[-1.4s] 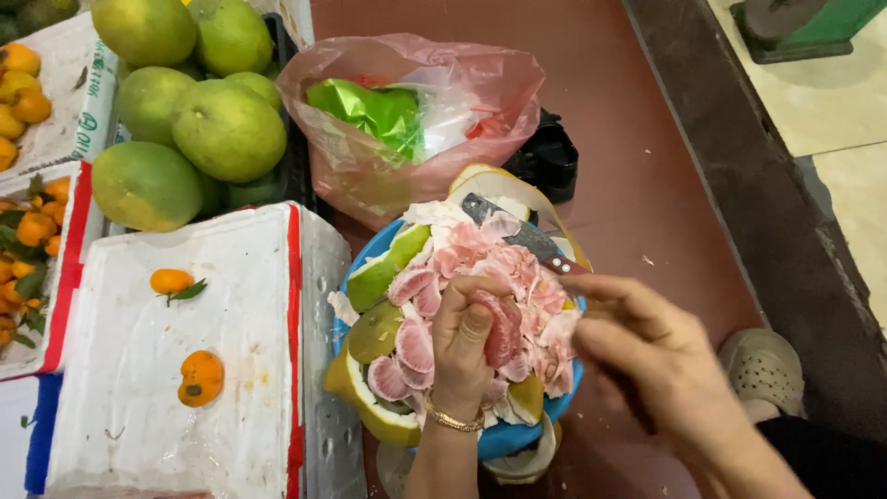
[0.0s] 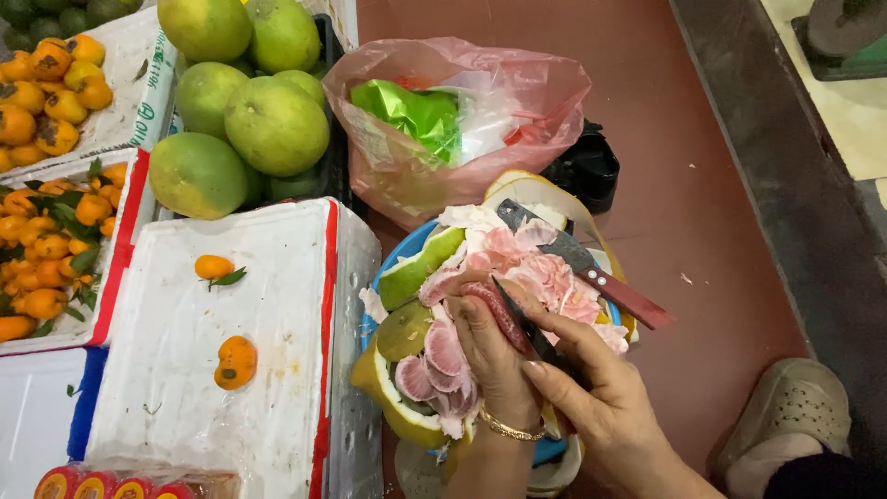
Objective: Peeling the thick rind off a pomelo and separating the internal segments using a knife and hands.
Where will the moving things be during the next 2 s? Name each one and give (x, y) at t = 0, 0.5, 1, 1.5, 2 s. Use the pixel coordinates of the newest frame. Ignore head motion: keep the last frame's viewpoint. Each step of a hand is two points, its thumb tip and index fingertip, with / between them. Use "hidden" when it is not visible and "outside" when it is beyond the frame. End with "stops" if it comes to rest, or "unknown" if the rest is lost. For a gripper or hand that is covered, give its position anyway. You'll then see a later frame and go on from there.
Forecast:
pink pomelo segment: (499, 316) (498, 314) (508, 311) (486, 301) (491, 290)
small dark-handled knife: (538, 340) (537, 337) (544, 324) (535, 311) (538, 319)
left hand: (467, 301)/(489, 285) (468, 302)/(491, 282) (469, 293)/(492, 282) (443, 281)/(472, 276) (450, 274)/(489, 287)
right hand: (532, 370)/(527, 314) (532, 367)/(527, 308) (542, 354)/(535, 301) (525, 322)/(524, 277) (585, 273)/(597, 256)

